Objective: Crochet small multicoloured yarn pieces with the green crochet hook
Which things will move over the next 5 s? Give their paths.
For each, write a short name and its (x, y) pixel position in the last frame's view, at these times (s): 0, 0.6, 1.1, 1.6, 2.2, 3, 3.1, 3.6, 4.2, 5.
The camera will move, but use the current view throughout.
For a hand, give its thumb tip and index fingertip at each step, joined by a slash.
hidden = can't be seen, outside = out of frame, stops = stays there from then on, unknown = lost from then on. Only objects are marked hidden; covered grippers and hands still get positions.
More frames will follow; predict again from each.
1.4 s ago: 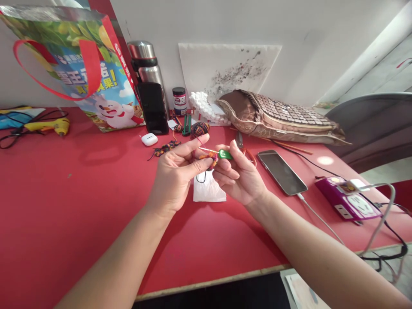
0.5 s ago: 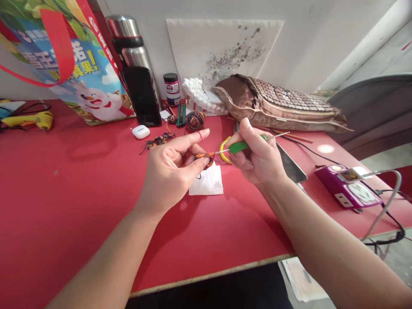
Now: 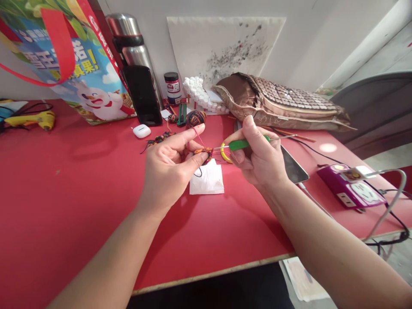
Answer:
green crochet hook: (247, 143) (242, 155) (230, 166) (230, 165) (234, 145) (235, 152) (236, 156) (237, 156) (231, 162) (239, 150)
small multicoloured crochet piece with working yarn: (205, 154) (200, 154) (197, 154) (195, 154) (204, 151) (206, 152) (206, 152) (206, 149) (206, 149) (219, 164)
left hand: (211, 153)/(207, 125) (209, 149)/(198, 128) (204, 150)/(192, 127) (200, 150)/(190, 125) (212, 149)/(202, 123) (220, 152)/(206, 123) (221, 154)/(205, 123) (217, 147)/(200, 121) (222, 151)/(201, 120) (228, 163)/(223, 132)
right hand: (246, 107)/(226, 143) (231, 123)/(217, 157) (217, 148)/(216, 174) (214, 146)/(212, 171) (245, 107)/(217, 141) (216, 143)/(208, 134) (213, 148)/(203, 140) (218, 145)/(205, 140) (216, 153)/(203, 140) (238, 113)/(225, 157)

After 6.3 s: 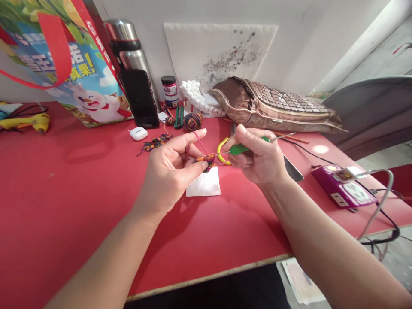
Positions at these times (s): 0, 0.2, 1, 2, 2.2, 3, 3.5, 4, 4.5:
green crochet hook: (248, 146) (246, 151) (227, 176) (223, 178) (222, 176) (242, 160) (241, 157) (233, 161) (236, 150)
small multicoloured crochet piece with working yarn: (207, 162) (203, 160) (195, 154) (196, 151) (194, 151) (196, 152) (200, 151) (206, 155) (200, 155)
left hand: (217, 161)/(209, 132) (213, 155)/(202, 131) (198, 152)/(192, 137) (204, 148)/(195, 127) (205, 149)/(193, 128) (199, 147)/(194, 126) (202, 148)/(196, 126) (213, 155)/(202, 130) (208, 154)/(203, 130)
right hand: (238, 115)/(228, 152) (229, 125)/(223, 157) (198, 172)/(194, 162) (200, 174)/(194, 158) (199, 175)/(193, 160) (229, 141)/(213, 157) (229, 139)/(214, 152) (222, 146)/(208, 148) (229, 129)/(214, 150)

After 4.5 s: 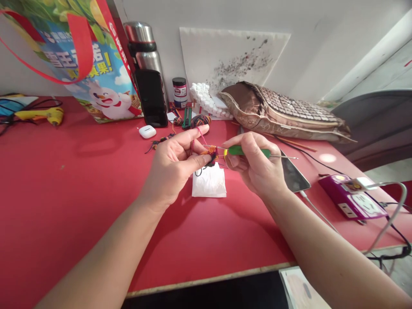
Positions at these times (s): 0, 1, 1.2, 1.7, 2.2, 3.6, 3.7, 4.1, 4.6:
green crochet hook: (248, 152) (253, 156) (256, 155) (256, 156) (257, 156) (257, 156) (257, 156) (256, 158) (246, 167)
left hand: (219, 154)/(214, 131) (220, 152)/(216, 130) (217, 153)/(215, 131) (219, 151)/(214, 131) (217, 151)/(211, 123) (218, 150)/(214, 122) (219, 150)/(215, 122) (217, 152)/(218, 125) (208, 151)/(207, 123)
right hand: (244, 131)/(225, 151) (237, 142)/(224, 154) (239, 140)/(226, 154) (240, 140)/(229, 156) (241, 139)/(228, 154) (240, 138)/(227, 153) (240, 139)/(227, 154) (238, 143)/(225, 156) (227, 154)/(214, 166)

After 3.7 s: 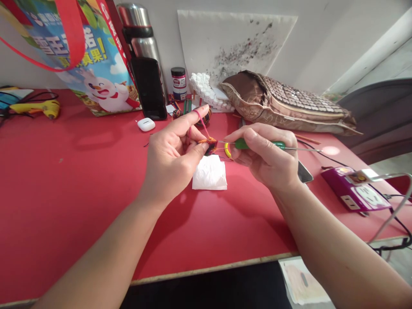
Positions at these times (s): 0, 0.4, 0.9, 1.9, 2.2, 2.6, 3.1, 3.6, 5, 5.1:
green crochet hook: (259, 145) (257, 147) (247, 157) (246, 150) (246, 149) (243, 153) (226, 163) (226, 164) (232, 170) (234, 169)
small multicoloured crochet piece with working yarn: (210, 146) (209, 146) (204, 145) (211, 144) (210, 145) (207, 143) (204, 143) (202, 141) (205, 134) (204, 134)
left hand: (218, 140)/(215, 111) (217, 142)/(218, 114) (207, 142)/(206, 113) (212, 135)/(204, 114) (210, 137)/(203, 114) (208, 134)/(199, 114) (205, 135)/(201, 126) (206, 134)/(197, 109) (208, 130)/(191, 91) (207, 131)/(190, 90)
right hand: (241, 126)/(227, 144) (239, 131)/(226, 147) (227, 144)/(213, 156) (232, 130)/(216, 144) (231, 130)/(215, 142) (224, 142)/(211, 142) (207, 158)/(199, 144) (208, 156)/(201, 146) (212, 163)/(202, 145) (213, 163)/(203, 144)

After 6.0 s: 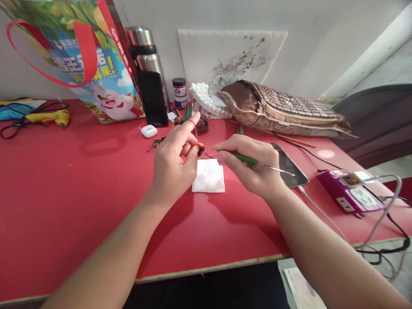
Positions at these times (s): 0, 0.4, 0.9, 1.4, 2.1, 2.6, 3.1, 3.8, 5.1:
green crochet hook: (242, 158) (251, 146) (252, 144) (247, 145) (243, 146) (251, 154) (248, 148) (255, 153) (251, 144)
small multicoloured crochet piece with working yarn: (200, 149) (209, 159) (213, 158) (213, 144) (211, 145) (211, 151) (213, 146) (215, 156) (214, 148)
left hand: (199, 146)/(206, 114) (210, 156)/(226, 128) (215, 152)/(219, 123) (211, 142)/(208, 113) (214, 142)/(205, 109) (227, 146)/(210, 112) (220, 145)/(208, 112) (232, 151)/(218, 120) (220, 145)/(212, 123)
right hand: (216, 155)/(210, 156) (228, 146)/(229, 152) (237, 141)/(229, 147) (234, 138)/(222, 136) (230, 136)/(215, 137) (234, 152)/(222, 152) (230, 142)/(217, 137) (240, 153)/(226, 158) (238, 129)/(219, 135)

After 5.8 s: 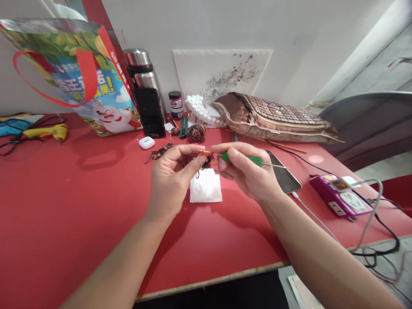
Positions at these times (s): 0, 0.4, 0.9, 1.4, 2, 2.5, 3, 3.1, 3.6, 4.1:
green crochet hook: (242, 160) (236, 164) (230, 170) (230, 170) (229, 171) (232, 168) (227, 174) (227, 174) (236, 169) (236, 163)
left hand: (211, 154)/(204, 150) (204, 154)/(202, 155) (205, 157)/(200, 158) (202, 157)/(202, 159) (207, 156)/(200, 159) (208, 163)/(203, 165) (205, 165)/(198, 168) (206, 162)/(199, 163) (219, 163)/(204, 166) (215, 162)/(203, 159)
right hand: (227, 149)/(214, 152) (215, 159)/(206, 151) (211, 162)/(203, 165) (210, 165)/(199, 164) (207, 163)/(199, 159) (210, 166)/(207, 165) (209, 169)/(206, 173) (209, 169)/(207, 172) (211, 164)/(208, 159) (216, 158)/(213, 161)

